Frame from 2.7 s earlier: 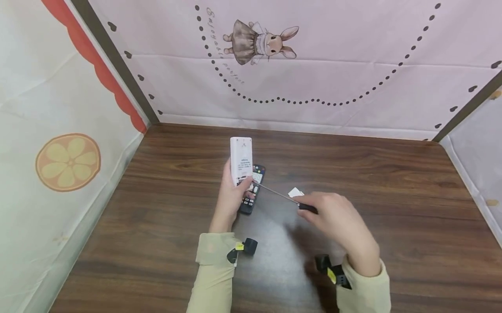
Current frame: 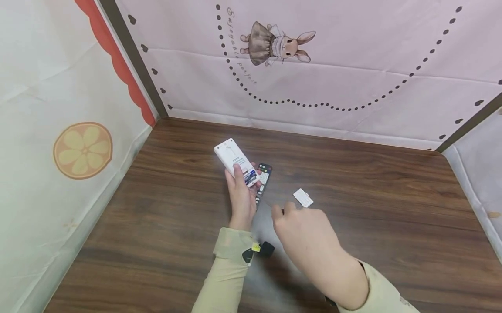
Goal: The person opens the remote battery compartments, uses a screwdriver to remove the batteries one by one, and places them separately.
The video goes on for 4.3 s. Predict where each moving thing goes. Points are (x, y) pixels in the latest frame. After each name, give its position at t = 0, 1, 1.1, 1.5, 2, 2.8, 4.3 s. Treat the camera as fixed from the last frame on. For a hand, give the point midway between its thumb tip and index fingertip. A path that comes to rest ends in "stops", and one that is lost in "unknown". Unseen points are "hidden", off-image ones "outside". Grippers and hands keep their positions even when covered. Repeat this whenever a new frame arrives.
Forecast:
white remote control: (237, 163) (235, 165) (235, 166) (235, 165) (236, 165) (239, 165) (287, 169)
screwdriver with black and yellow handle: (276, 211) (282, 212) (282, 211) (291, 206) (294, 206) (297, 205) (357, 188)
left hand: (226, 162) (222, 162) (222, 162) (222, 162) (224, 162) (227, 161) (275, 176)
right hand: (278, 217) (278, 218) (279, 218) (283, 211) (283, 208) (288, 208) (345, 189)

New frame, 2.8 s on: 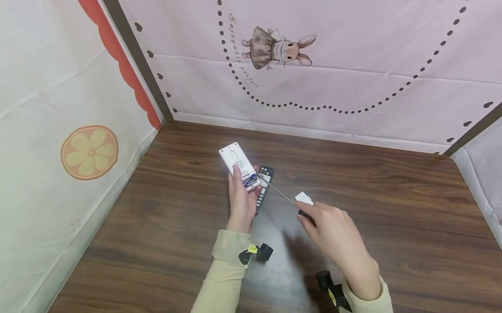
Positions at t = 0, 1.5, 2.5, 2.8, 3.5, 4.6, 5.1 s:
white remote control: (240, 167) (288, 172) (309, 185) (310, 183) (307, 181) (284, 194) (291, 199)
screwdriver with black and yellow handle: (296, 208) (357, 190) (370, 191) (370, 192) (373, 192) (357, 195) (351, 198)
blue battery: (249, 178) hidden hidden hidden (306, 208) stops
blue battery: (251, 182) hidden hidden hidden (302, 215) stops
left hand: (228, 164) (276, 178) (288, 180) (288, 181) (288, 183) (272, 197) (275, 197)
right hand: (287, 210) (345, 192) (357, 191) (358, 192) (360, 191) (346, 197) (340, 198)

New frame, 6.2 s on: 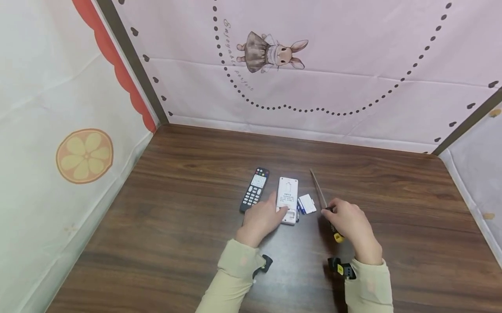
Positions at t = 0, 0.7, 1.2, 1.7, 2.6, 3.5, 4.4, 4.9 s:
black remote control: (255, 190) (255, 190) (256, 189) (253, 191) (262, 188) (269, 184) (288, 191) (286, 189)
left hand: (270, 197) (248, 180) (246, 185) (247, 189) (251, 182) (264, 184) (284, 192) (280, 185)
right hand: (314, 209) (310, 214) (310, 217) (310, 217) (310, 207) (310, 194) (291, 191) (284, 194)

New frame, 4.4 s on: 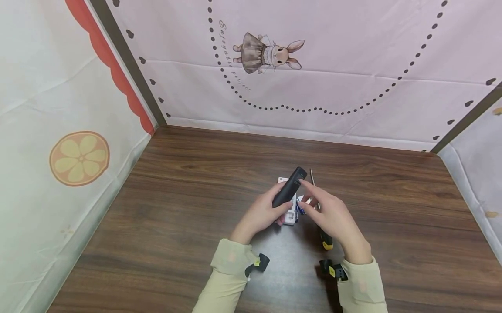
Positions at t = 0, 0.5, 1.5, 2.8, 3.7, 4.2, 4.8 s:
left hand: (282, 193) (278, 185) (273, 183) (277, 189) (279, 190) (280, 191) (283, 194)
right hand: (289, 192) (283, 195) (274, 204) (275, 206) (276, 207) stops

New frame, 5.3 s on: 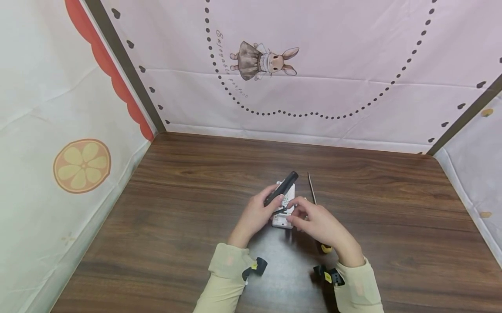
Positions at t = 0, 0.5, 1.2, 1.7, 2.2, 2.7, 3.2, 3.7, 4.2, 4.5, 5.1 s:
black remote control: (278, 191) (272, 188) (272, 187) (272, 186) (273, 186) (271, 184) (266, 183) (258, 181) (256, 179) (250, 178) (249, 179)
screwdriver with black and yellow handle: (318, 213) (318, 213) (318, 213) (318, 213) (318, 213) (318, 213) (318, 213) (330, 205) (323, 198) (310, 204) (308, 205)
black battery cover: (280, 210) (282, 209) (279, 252) stops
left hand: (273, 191) (266, 185) (266, 184) (265, 183) (264, 183) (262, 182) (259, 182) (248, 176) (245, 176) stops
right hand: (277, 213) (276, 213) (276, 214) (276, 213) (281, 210) (307, 207) (306, 213) (318, 204) (314, 203) (305, 208) (302, 209)

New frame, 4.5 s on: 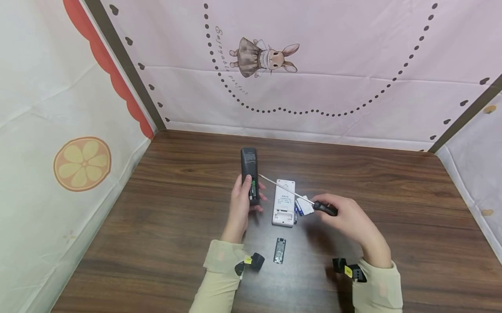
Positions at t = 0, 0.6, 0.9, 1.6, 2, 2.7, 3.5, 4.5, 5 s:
black remote control: (250, 177) (249, 177) (238, 177) (231, 178) (234, 176) (235, 177) (231, 180) (238, 185) (240, 180)
screwdriver with black and yellow handle: (311, 203) (308, 203) (292, 204) (275, 213) (285, 207) (284, 206) (279, 212) (284, 215) (289, 209)
left hand: (242, 175) (245, 177) (234, 175) (226, 179) (225, 173) (229, 174) (227, 180) (232, 186) (229, 177)
right hand: (305, 206) (302, 208) (286, 207) (269, 215) (277, 210) (277, 209) (272, 213) (276, 217) (282, 213)

